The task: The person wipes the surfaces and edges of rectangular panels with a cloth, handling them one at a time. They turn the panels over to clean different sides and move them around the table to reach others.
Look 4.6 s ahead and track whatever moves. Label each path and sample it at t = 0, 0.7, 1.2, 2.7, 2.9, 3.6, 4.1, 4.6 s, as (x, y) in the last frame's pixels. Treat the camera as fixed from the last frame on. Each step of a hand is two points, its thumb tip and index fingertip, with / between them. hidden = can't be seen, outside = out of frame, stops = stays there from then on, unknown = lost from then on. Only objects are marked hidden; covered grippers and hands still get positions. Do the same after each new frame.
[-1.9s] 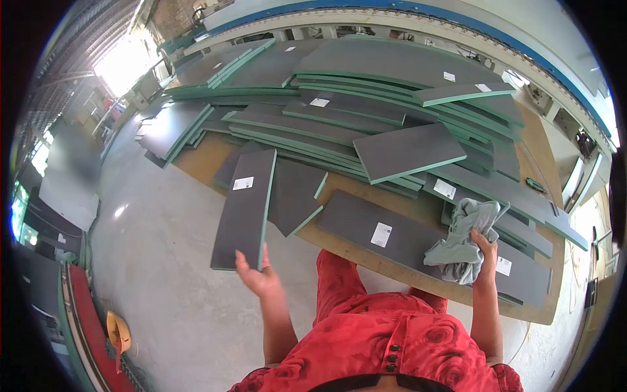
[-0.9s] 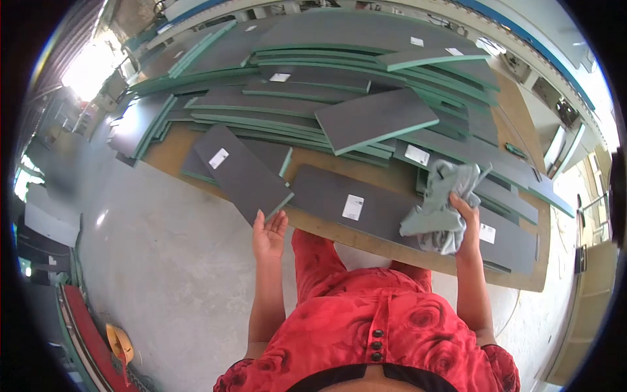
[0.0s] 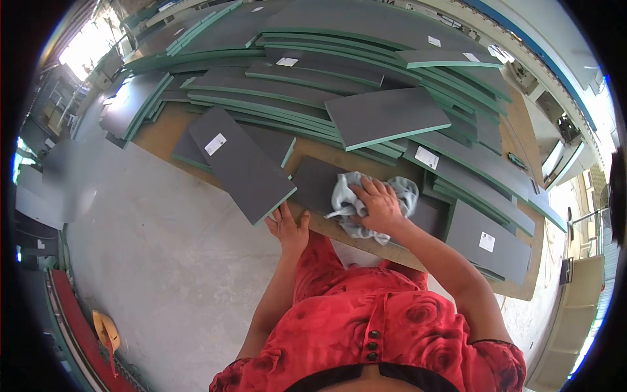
light grey-blue cloth: (361, 204) (349, 209) (393, 224) (366, 235) (389, 239) (397, 239) (399, 204) (317, 215)
long grey panel with white label: (323, 183) (323, 183) (323, 183) (331, 246) (353, 246) (370, 236) (360, 237) (396, 208)
left hand: (306, 213)/(280, 198) (297, 215)/(282, 196) (306, 202)/(279, 192) (282, 263)/(283, 255) (279, 263)/(274, 235) (271, 250)/(264, 215) (274, 256)/(264, 244) (267, 229)/(261, 210)
right hand: (355, 217)/(353, 185) (350, 235)/(333, 216) (399, 242)/(402, 218) (373, 245)/(364, 222) (402, 245)/(404, 219) (400, 255)/(401, 228) (412, 212)/(407, 182) (297, 272)/(274, 238)

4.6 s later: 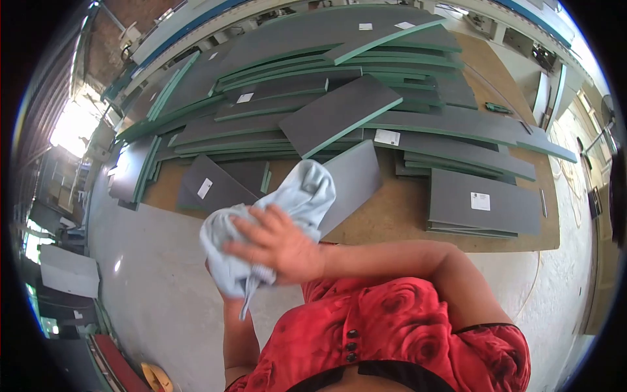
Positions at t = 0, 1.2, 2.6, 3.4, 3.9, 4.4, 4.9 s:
light grey-blue cloth: (265, 220) (366, 191) (445, 178) (424, 196) (435, 185) (434, 187) (426, 186)
long grey panel with white label: (333, 196) (290, 231) (345, 219) (336, 196) stops
left hand: (234, 242)/(229, 228) (212, 269)/(218, 265) (262, 253)/(275, 246) (282, 237)/(278, 223) (175, 324)/(204, 324) unknown
right hand: (266, 272)/(227, 244) (369, 186)/(369, 168) (461, 168)/(450, 160) (431, 187)/(425, 175) (446, 177)/(439, 165) (449, 176)/(444, 165) (439, 175)/(431, 166)

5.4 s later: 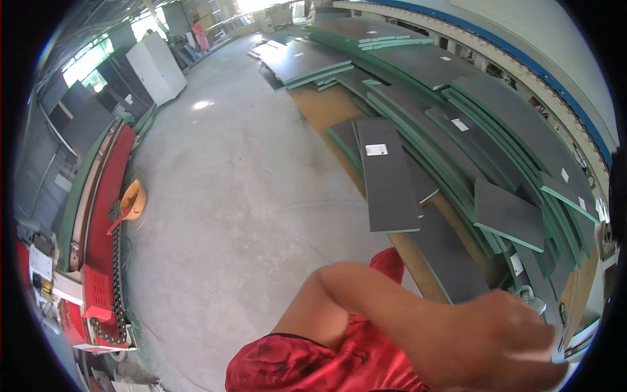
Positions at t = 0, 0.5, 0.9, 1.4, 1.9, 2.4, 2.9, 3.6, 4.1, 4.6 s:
light grey-blue cloth: (529, 300) (513, 318) (509, 325) (501, 337) (503, 330) (484, 318) (502, 354) (520, 372) (505, 348) (516, 362)
narrow grey panel with white label: (387, 173) (387, 173) (387, 173) (387, 176) (388, 175) (410, 196) (485, 257) (494, 300) (484, 282) (483, 279)
right hand: (519, 323)/(511, 314) (517, 327)/(510, 318) (519, 333)/(512, 324) (520, 340)/(518, 330) (527, 325)/(524, 314) (508, 315)/(500, 297) (520, 350)/(521, 336) (525, 371)/(522, 366) (512, 347)/(511, 343) (523, 366)/(522, 358)

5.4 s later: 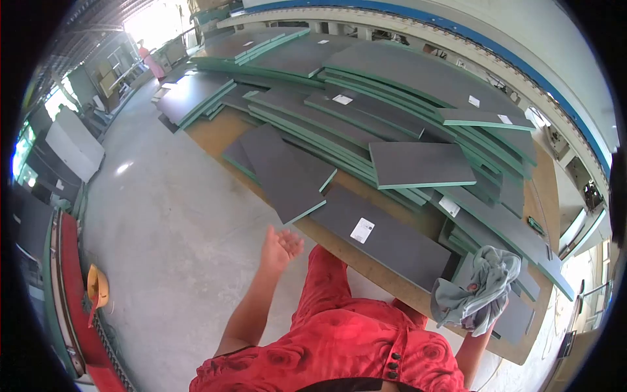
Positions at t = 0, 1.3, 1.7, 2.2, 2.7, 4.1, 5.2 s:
light grey-blue cloth: (478, 291) (394, 278) (414, 282) (485, 286) (468, 281) (404, 245) (407, 247)
plain grey panel with green edges: (280, 172) (337, 219) (351, 226) (371, 245) (385, 238) (369, 226) (369, 226)
wider grey panel with white label: (315, 171) (315, 171) (315, 171) (315, 171) (315, 171) (273, 172) (264, 192)
left hand: (271, 226)/(288, 231) (326, 236)/(337, 239) (319, 222)/(324, 223) (355, 252)/(358, 250) (373, 243)/(370, 263) (292, 206)/(292, 210) (241, 235)/(250, 224)
right hand: (502, 280)/(496, 267) (394, 272)/(390, 269) (419, 273)/(418, 264) (511, 288)/(504, 273) (488, 276)/(482, 263) (401, 256)/(408, 231) (408, 254)/(411, 234)

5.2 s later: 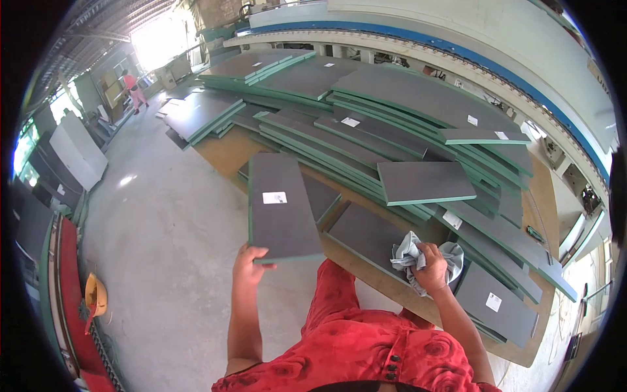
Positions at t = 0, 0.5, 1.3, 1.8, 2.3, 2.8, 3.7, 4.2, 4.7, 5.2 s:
light grey-blue cloth: (415, 259) (396, 230) (297, 237) (339, 190) (294, 270) (349, 206) (287, 259) (333, 210) (264, 269) (309, 219)
wider grey panel with white label: (281, 208) (311, 264) (306, 275) (309, 258) (326, 237) (306, 254) (318, 240) (299, 247) (311, 238) (299, 247)
left hand: (260, 248)/(268, 238) (250, 304)/(260, 293) (254, 281)/(270, 278) (252, 279)/(265, 278) (242, 279)/(260, 273) (246, 271)/(257, 268) (238, 256)/(256, 250) (235, 258)/(253, 251) (224, 260)/(246, 250) (242, 261)/(253, 255)
right hand: (416, 265)/(418, 246) (400, 236)/(401, 223) (292, 245)/(285, 224) (346, 193)/(353, 178) (280, 308)/(265, 284) (351, 204)/(365, 188) (289, 256)/(291, 240) (329, 217)/(342, 191) (267, 282)/(255, 264) (320, 223)/(313, 207)

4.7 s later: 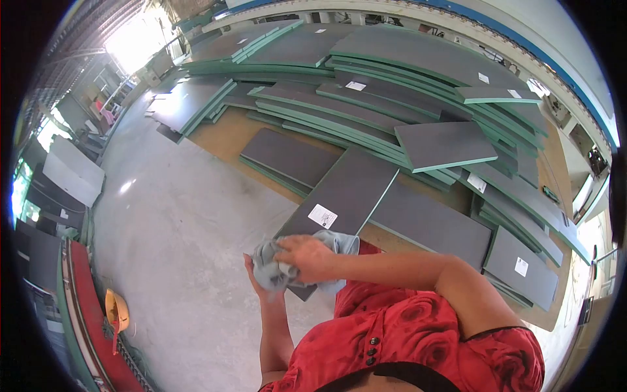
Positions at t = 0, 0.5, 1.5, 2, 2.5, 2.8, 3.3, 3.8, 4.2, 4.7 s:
light grey-blue cloth: (289, 261) (329, 197) (360, 233) (425, 216) (420, 190) (385, 156) (291, 246) (335, 157) (343, 188) (351, 165)
wider grey panel with white label: (331, 216) (321, 227) (324, 221) (268, 206) (327, 220) (315, 237) (328, 207) (318, 222) (316, 232) (316, 228)
left hand: (242, 257)/(264, 241) (262, 255)/(272, 245) (263, 251)/(267, 243) (222, 249)/(206, 227) (326, 288)/(340, 271) (320, 294)/(333, 288) (315, 291)/(322, 287) (315, 295)/(326, 288) (308, 297)/(317, 287) (294, 300)/(305, 288)
right hand: (293, 274)/(278, 256) (342, 199)/(332, 183) (381, 245)/(372, 223) (433, 211)/(429, 203) (434, 181)/(427, 174) (400, 147)/(386, 140) (307, 258)/(283, 241) (349, 159)/(349, 145) (345, 203)/(342, 187) (368, 171)/(364, 157)

